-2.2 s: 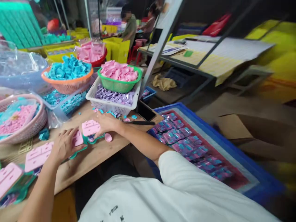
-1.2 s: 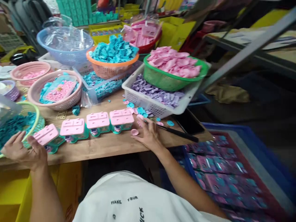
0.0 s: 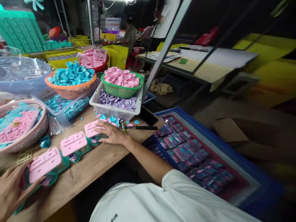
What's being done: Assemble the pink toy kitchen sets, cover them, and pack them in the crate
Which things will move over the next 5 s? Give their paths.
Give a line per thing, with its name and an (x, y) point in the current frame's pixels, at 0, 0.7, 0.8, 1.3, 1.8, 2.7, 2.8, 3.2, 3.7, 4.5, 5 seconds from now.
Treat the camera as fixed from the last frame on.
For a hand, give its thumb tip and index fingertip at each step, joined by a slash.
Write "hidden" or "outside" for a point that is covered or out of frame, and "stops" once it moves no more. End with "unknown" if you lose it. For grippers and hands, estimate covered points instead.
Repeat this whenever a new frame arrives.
pink and teal toy kitchen: (94, 132) (95, 132) (95, 132) (95, 132) (95, 132) (95, 132) (95, 132) (95, 132) (96, 132) (96, 138) (96, 138)
small purple plastic part: hidden hidden hidden hidden (120, 98) (100, 121) (100, 121) (100, 120) (98, 122) hidden hidden
right hand: (98, 141)/(93, 132) (128, 78)/(127, 75) (127, 78)/(127, 74) (116, 105)/(113, 104) (118, 97)/(118, 99) (100, 120)/(101, 123) (100, 120)/(101, 123) (99, 120)/(99, 122) (99, 121)/(101, 123) (81, 131)/(79, 133) (79, 136)/(81, 137)

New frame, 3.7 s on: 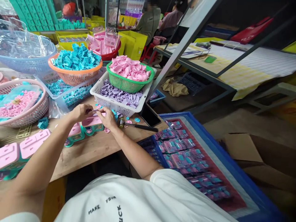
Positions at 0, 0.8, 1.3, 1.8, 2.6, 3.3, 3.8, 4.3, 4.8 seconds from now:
small purple plastic part: (94, 112) hidden hidden hidden hidden hidden (98, 116) stops
small purple plastic part: hidden (72, 120) (74, 122) (71, 120) (71, 120) (72, 124) stops
small purple plastic part: hidden hidden hidden hidden hidden hidden (93, 95) (28, 128) (37, 140)
small purple plastic part: hidden hidden hidden hidden hidden hidden (69, 99) (5, 142) outside
left hand: (96, 113)/(91, 115) (72, 123)/(72, 122) (74, 125)/(73, 126) (72, 123)/(69, 124) unknown
right hand: (97, 112)/(98, 114) (77, 118)/(75, 120) (74, 123)/(76, 125) (74, 121)/(76, 123) (73, 119)/(75, 120) (111, 92)/(111, 92) (91, 93)/(88, 95) (26, 129)/(28, 132) (41, 136)/(39, 138)

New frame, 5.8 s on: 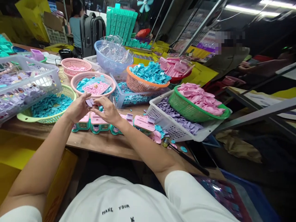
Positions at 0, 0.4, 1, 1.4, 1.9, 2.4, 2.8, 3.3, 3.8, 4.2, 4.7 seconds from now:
small purple plastic part: (90, 102) (79, 110) (82, 113) (82, 112) (77, 109) (84, 108) stops
small blue plastic part: hidden hidden hidden hidden hidden hidden hidden hidden (147, 59) (152, 59) (115, 141)
left hand: (92, 95)/(94, 98) (82, 107)/(81, 103) (88, 114)/(82, 112) (86, 115)/(78, 111) (83, 113)/(77, 109) (100, 87)/(93, 86) (149, 73)/(148, 69) (157, 63)/(152, 63) (149, 53)/(149, 55) (158, 66)/(152, 63) (121, 144)/(124, 138)
right hand: (94, 108)/(94, 104) (81, 109)/(78, 105) (85, 110)/(83, 111) (83, 110)/(82, 111) unknown

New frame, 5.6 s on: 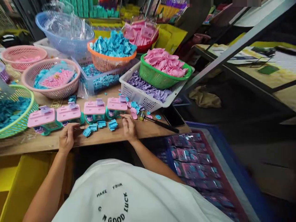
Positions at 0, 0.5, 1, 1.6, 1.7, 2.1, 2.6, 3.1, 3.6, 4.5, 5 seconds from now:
small blue plastic part: (113, 125) (113, 122) (120, 116) (118, 90) (118, 90) (120, 89) (116, 92) (119, 85) stops
small blue plastic part: (102, 125) (102, 125) (102, 125) (102, 125) (102, 125) (102, 125) (102, 125) (102, 125) (103, 122) (105, 114) (81, 97)
small blue plastic part: (87, 132) (95, 125) (97, 125) (89, 127) stops
left hand: (74, 127)/(80, 126) (98, 129)/(100, 124) (107, 123)/(107, 117) (117, 95)/(112, 92) (117, 95)/(112, 93) (116, 96)/(112, 93) (112, 99)/(111, 93) (86, 111)/(90, 104) (98, 129)/(105, 123) (103, 118)/(103, 117) (83, 99)/(81, 100)
right hand: (124, 120)/(119, 116) (111, 125)/(110, 121) (119, 122)/(119, 121) (116, 93)/(114, 90) (115, 93)/(113, 91) (114, 96)/(113, 93) (114, 101)/(111, 98) (109, 123)/(103, 123) (109, 121)/(106, 120) (109, 114)/(102, 111) (84, 97)/(82, 97)

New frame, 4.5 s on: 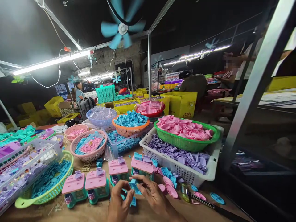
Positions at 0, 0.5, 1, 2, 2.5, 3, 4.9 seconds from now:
small blue plastic part: (134, 185) (110, 162) (113, 155) (114, 159) (115, 158) (116, 159) (113, 163)
small blue plastic part: (129, 199) (129, 199) (129, 199) (129, 199) (129, 199) (129, 199) (93, 173)
left hand: (132, 190)/(132, 189) (112, 164)/(110, 164) (116, 158)/(113, 151) (115, 162)/(112, 159) (116, 162)/(113, 160) (116, 160)/(111, 159) (89, 173)/(89, 173)
right hand: (137, 185)/(130, 180) (113, 163)/(111, 162) (113, 158)/(110, 153) (115, 162)/(113, 158) (116, 160)/(113, 157) (117, 160)/(115, 158) (92, 172)/(92, 173)

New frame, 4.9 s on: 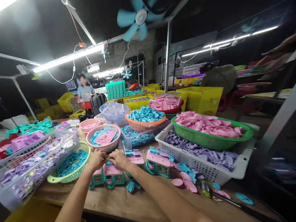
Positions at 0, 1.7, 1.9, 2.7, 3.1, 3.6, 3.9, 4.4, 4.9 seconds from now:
right hand: (108, 160)/(108, 161) (98, 148)/(94, 149) (100, 140)/(98, 134) (107, 168)/(104, 167) (114, 208)/(108, 192) (108, 212)/(103, 207) (111, 217)/(105, 204) (148, 178)/(145, 178) (139, 188)/(139, 186)

